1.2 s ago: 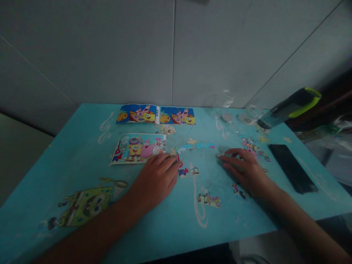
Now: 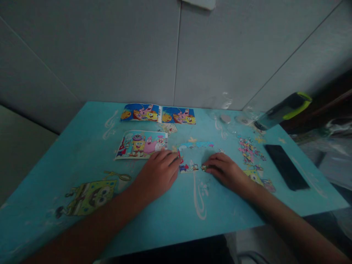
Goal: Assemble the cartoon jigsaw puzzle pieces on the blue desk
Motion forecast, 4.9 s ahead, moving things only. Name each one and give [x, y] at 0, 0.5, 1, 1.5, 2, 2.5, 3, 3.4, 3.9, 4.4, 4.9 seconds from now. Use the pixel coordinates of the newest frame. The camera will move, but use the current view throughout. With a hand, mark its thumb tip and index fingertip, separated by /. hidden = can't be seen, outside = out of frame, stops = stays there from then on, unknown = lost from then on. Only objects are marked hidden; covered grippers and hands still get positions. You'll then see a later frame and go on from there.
pink puzzle piece: [232, 183] [232, 183] [232, 183] [232, 183] [232, 183] [232, 183] [231, 182] [224, 169] [222, 167] stops
right hand: [208, 171]/[203, 166] [205, 171]/[199, 165] [208, 173]/[199, 169] [234, 154]/[228, 150] [236, 152]/[231, 148] [238, 180]/[233, 175] [233, 186]/[231, 182] [227, 172]/[225, 169] [230, 157]/[227, 155] [223, 169]/[220, 165] [237, 144]/[231, 142]

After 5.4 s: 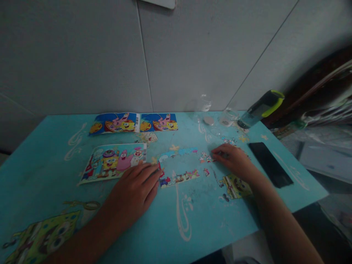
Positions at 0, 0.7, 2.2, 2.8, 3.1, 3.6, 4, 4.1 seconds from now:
right hand: [215, 155]/[212, 154] [208, 156]/[204, 153] [204, 162]/[203, 160] [202, 163]/[203, 161] [203, 159]/[209, 166] [204, 163]/[203, 163] [216, 149]/[215, 150] [219, 148]/[217, 148]

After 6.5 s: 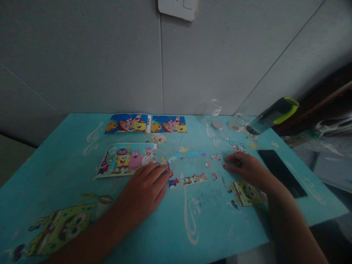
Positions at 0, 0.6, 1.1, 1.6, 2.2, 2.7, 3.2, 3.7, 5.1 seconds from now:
multicolored puzzle piece: [224, 164] [211, 158] [206, 156] stops
right hand: [225, 165]/[226, 163] [216, 159]/[214, 160] [208, 157]/[207, 158] [210, 163]/[204, 162] [209, 166]/[202, 161] [208, 166]/[203, 160] [217, 159]/[212, 158] [211, 169]/[209, 166] [229, 153]/[226, 153]

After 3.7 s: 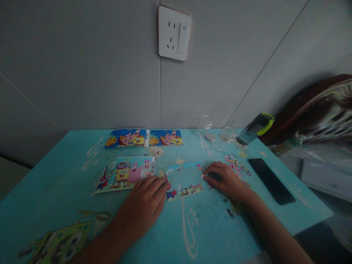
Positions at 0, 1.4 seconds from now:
right hand: [207, 179]/[204, 176] [222, 162]/[219, 162]

